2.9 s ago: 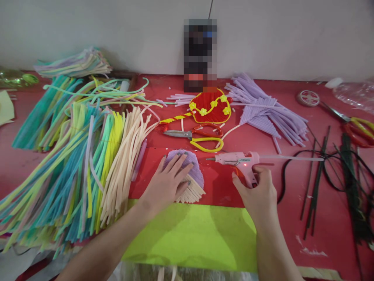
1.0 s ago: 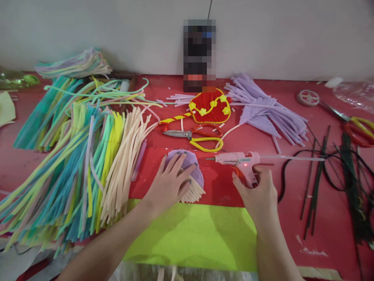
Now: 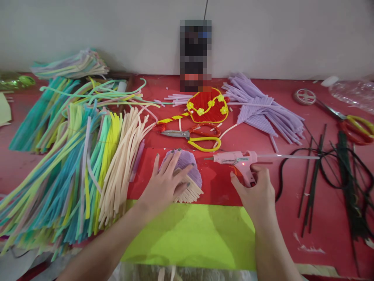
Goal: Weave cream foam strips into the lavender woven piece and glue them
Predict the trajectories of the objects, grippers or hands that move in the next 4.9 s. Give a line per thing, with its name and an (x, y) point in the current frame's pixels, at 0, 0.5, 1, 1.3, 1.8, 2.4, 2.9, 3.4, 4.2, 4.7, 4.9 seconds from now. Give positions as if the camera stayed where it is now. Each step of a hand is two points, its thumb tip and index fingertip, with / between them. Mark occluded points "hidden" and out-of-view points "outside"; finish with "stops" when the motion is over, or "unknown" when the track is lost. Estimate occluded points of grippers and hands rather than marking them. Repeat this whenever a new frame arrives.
left hand: (184, 181)/(191, 167) (186, 182)/(190, 168) (182, 170)/(185, 166) (187, 164)/(189, 165) (183, 161)/(188, 163) (187, 162)/(188, 163) (185, 159)/(185, 162) (179, 154)/(180, 153) (182, 163)/(186, 160) (187, 162)/(188, 163) (186, 161)/(187, 163)

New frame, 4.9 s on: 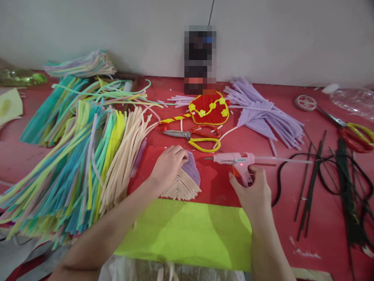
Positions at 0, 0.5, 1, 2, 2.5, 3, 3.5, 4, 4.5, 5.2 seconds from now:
left hand: (186, 160)/(186, 162) (177, 153)/(180, 153) (181, 157)/(182, 159) (180, 155)/(179, 157) (170, 147)/(171, 147) (132, 137)/(138, 126) (168, 152)/(172, 148) (170, 151)/(172, 150) (172, 151)/(175, 148) (166, 144)/(167, 146)
right hand: (230, 173)/(244, 171) (229, 173)/(245, 170) (230, 173)/(244, 170) (230, 173)/(245, 170) (229, 173)/(244, 170) (232, 171)/(247, 169) (233, 168)/(249, 165) stops

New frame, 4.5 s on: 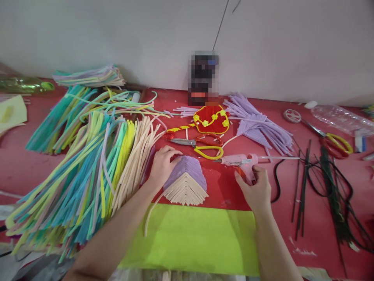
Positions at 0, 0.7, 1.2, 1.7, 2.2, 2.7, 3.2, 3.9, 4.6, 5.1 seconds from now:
pink hot glue gun: (245, 164) (246, 166) (239, 167) (239, 168) (238, 168) (241, 168) (251, 166) (255, 165) (267, 165) (265, 167)
left hand: (179, 158)/(182, 155) (174, 152)/(175, 153) (175, 155)/(177, 155) (177, 157)/(180, 157) (173, 151)/(174, 154) (161, 149)/(164, 144) (166, 172)/(168, 174) (173, 183)/(180, 175) (194, 223)/(203, 197) (192, 225)/(202, 198)
right hand: (236, 173)/(249, 169) (237, 175)/(250, 172) (231, 176)/(243, 171) (232, 176)/(244, 171) (231, 176)/(243, 172) (231, 175)/(244, 172) (239, 173)/(254, 171) (243, 170)/(259, 172) (256, 171)/(269, 170) (261, 170)/(268, 166)

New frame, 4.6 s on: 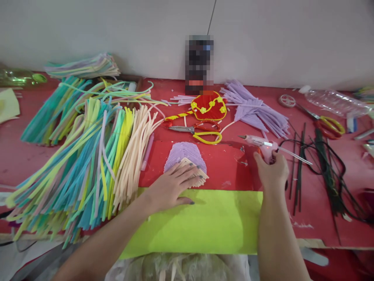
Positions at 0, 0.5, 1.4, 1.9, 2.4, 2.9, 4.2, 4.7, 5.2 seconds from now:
pink hot glue gun: (265, 146) (262, 145) (256, 144) stops
left hand: (195, 203)/(203, 178) (194, 206)/(203, 179) (195, 207)/(205, 181) (194, 207)/(201, 182) (191, 189)/(192, 169) (190, 186)/(192, 168) (191, 189)/(194, 176) stops
right hand: (254, 153)/(267, 152) (259, 149)/(265, 146) (198, 171)/(188, 163) (193, 172)/(187, 164) (214, 159)/(205, 157) (211, 158)/(204, 158) (196, 160)/(193, 163) (207, 162)/(205, 163) (204, 164)/(204, 166)

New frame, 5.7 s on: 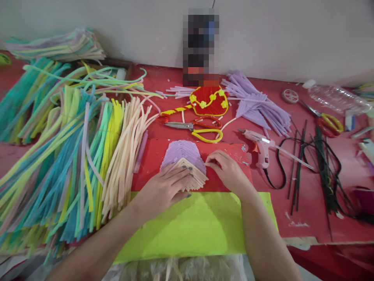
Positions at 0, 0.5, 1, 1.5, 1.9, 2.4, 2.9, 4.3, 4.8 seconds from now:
left hand: (190, 193)/(194, 178) (190, 194)/(193, 179) (164, 163)/(168, 161) (173, 162)/(175, 162) (173, 161)/(173, 164) (170, 162)/(172, 165) stops
right hand: (208, 161)/(208, 166) (214, 157)/(214, 159) (218, 155)/(219, 155) (215, 155)/(217, 154) (214, 156)/(215, 156) (204, 164)/(201, 165) (188, 180)/(179, 181) stops

